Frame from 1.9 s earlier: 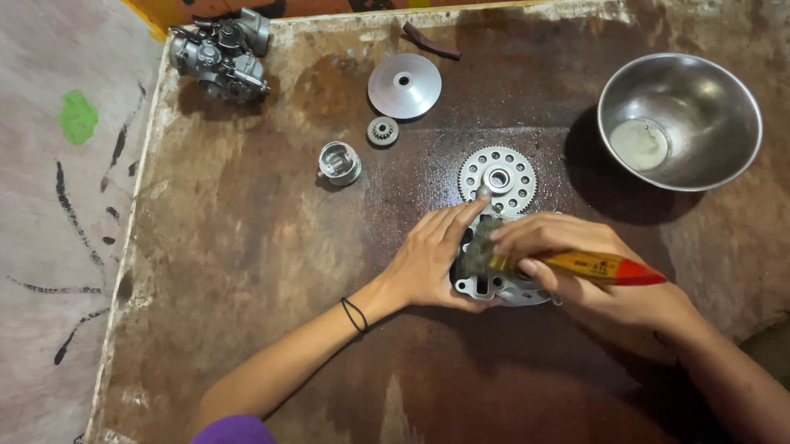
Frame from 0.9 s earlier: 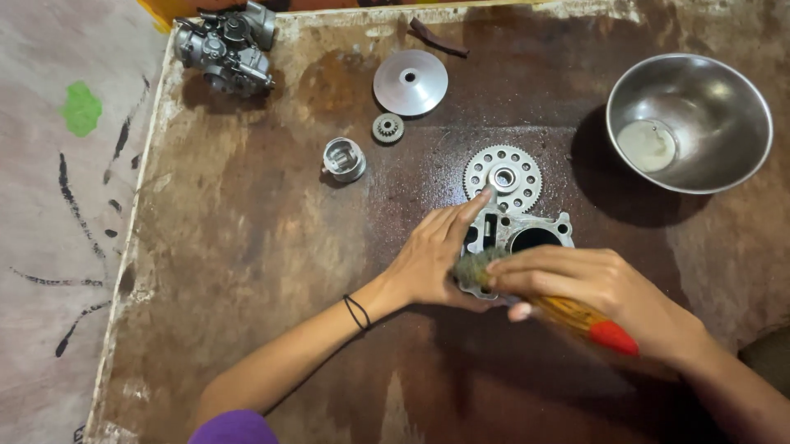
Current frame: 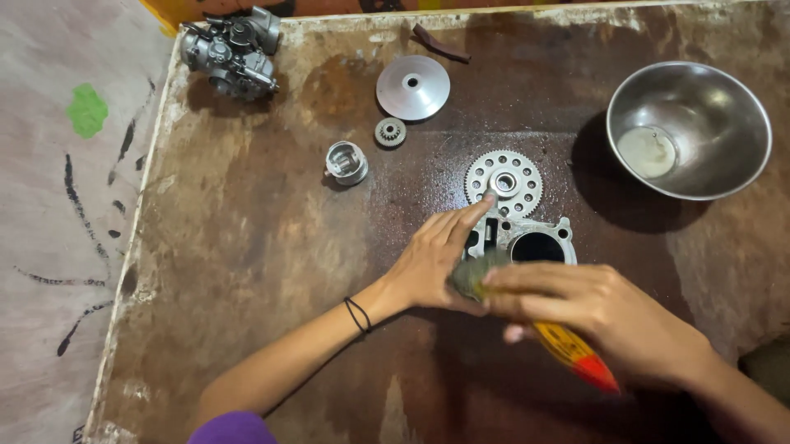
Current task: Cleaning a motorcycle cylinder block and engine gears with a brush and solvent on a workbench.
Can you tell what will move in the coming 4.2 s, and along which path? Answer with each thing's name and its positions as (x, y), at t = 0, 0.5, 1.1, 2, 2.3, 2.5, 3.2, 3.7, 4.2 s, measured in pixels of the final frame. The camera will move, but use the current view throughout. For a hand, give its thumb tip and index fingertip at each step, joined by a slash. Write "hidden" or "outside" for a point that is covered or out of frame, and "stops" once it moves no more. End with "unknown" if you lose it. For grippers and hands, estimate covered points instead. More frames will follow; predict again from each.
yellow paintbrush with red tip: (537, 326) (537, 308) (542, 314) (545, 304) (537, 300) (544, 295) (547, 298) (557, 289) (564, 320)
right hand: (518, 331)/(489, 295) (517, 325)/(491, 289) (525, 324)/(499, 293) (522, 311)/(501, 281) (522, 309)/(497, 277) (518, 313)/(495, 283) (525, 311)/(501, 281) (531, 303)/(505, 273) (544, 332)/(510, 300)

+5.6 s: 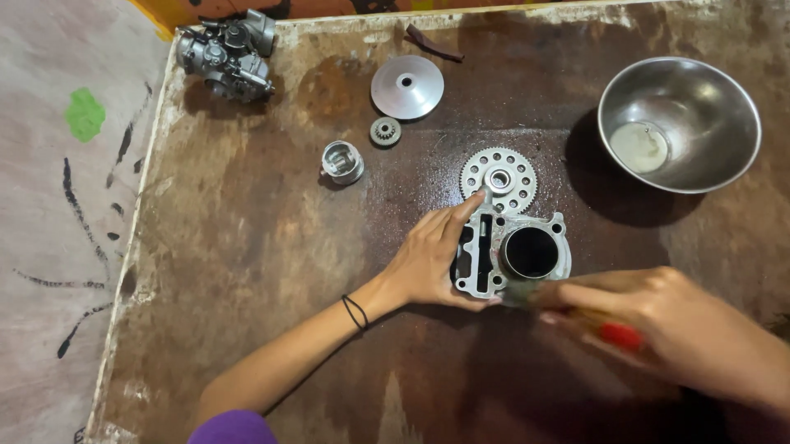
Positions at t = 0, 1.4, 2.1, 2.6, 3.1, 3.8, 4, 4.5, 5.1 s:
yellow paintbrush with red tip: (573, 316) (645, 277) (624, 282) (641, 267) (644, 213) (592, 268) (591, 250) (565, 226) (583, 212)
left hand: (493, 307)/(478, 195) (482, 313)/(477, 193) (470, 308)/(496, 216) (469, 306)/(497, 215) (469, 307)/(489, 204) (466, 308)/(485, 197) (468, 309)/(486, 195) (467, 307)/(479, 189) (464, 309)/(476, 187)
right hand: (558, 331)/(533, 303) (644, 300)/(613, 272) (614, 294)/(588, 277) (629, 285)/(605, 270) (605, 232)/(594, 213) (560, 279)/(546, 249) (553, 260)/(543, 229) (538, 236)/(523, 220) (545, 224)/(536, 196)

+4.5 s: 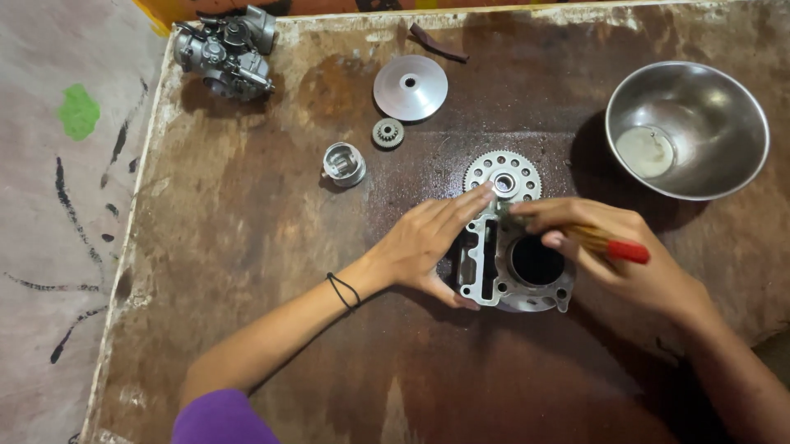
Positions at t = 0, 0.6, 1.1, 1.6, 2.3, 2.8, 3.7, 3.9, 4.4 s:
yellow paintbrush with red tip: (573, 233) (591, 219) (584, 228) (587, 197) (588, 216) (572, 222) (563, 270) stops
right hand: (545, 243)/(530, 226) (552, 230)/(543, 202) (539, 232)/(523, 204) (551, 210)/(541, 188) (548, 219)/(536, 195) (535, 231)/(520, 202) (531, 275)/(506, 261) (534, 282)/(506, 270) (533, 292)/(506, 278)

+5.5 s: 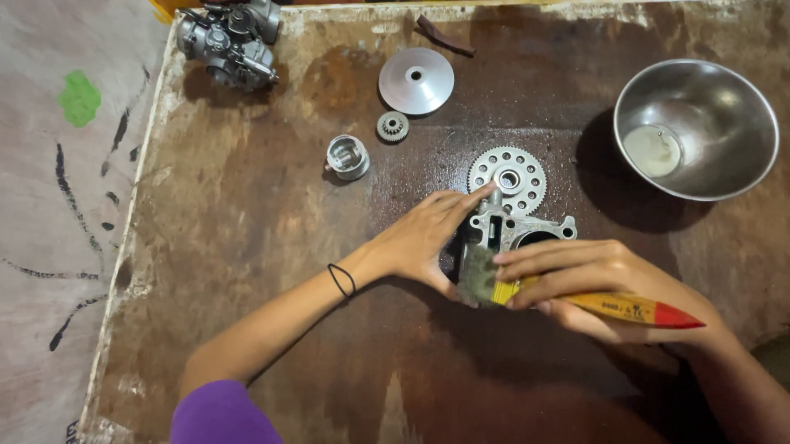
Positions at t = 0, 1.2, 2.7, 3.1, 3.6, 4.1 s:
yellow paintbrush with red tip: (580, 300) (592, 296) (597, 305) (599, 309) (598, 286) (599, 287)
right hand: (546, 303)/(518, 292) (562, 299)/(531, 290) (551, 305)/(538, 295) (551, 307)/(536, 296) (553, 293)/(538, 285) (552, 299)/(536, 291)

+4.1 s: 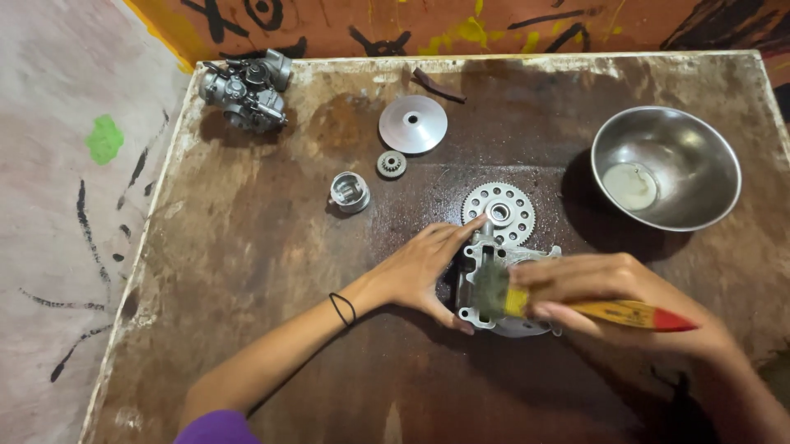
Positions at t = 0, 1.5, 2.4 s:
yellow paintbrush with red tip: (583, 308) (583, 293) (583, 292)

